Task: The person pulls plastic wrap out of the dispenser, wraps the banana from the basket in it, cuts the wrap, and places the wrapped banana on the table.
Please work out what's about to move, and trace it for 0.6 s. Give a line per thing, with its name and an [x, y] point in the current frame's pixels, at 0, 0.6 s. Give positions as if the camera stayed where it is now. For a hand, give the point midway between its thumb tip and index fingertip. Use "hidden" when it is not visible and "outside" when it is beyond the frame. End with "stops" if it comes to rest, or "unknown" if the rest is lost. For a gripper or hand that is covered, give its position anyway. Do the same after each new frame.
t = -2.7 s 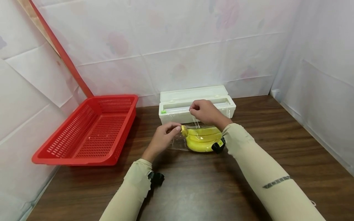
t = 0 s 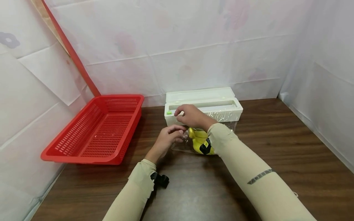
left hand: [180, 131] [163, 122]

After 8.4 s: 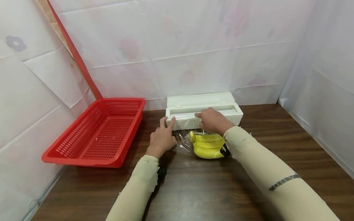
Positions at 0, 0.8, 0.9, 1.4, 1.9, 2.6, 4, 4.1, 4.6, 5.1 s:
right hand: [193, 118] [197, 118] [197, 118] [199, 117] [200, 118] [208, 115] [216, 117] [216, 117] [219, 115] [217, 112]

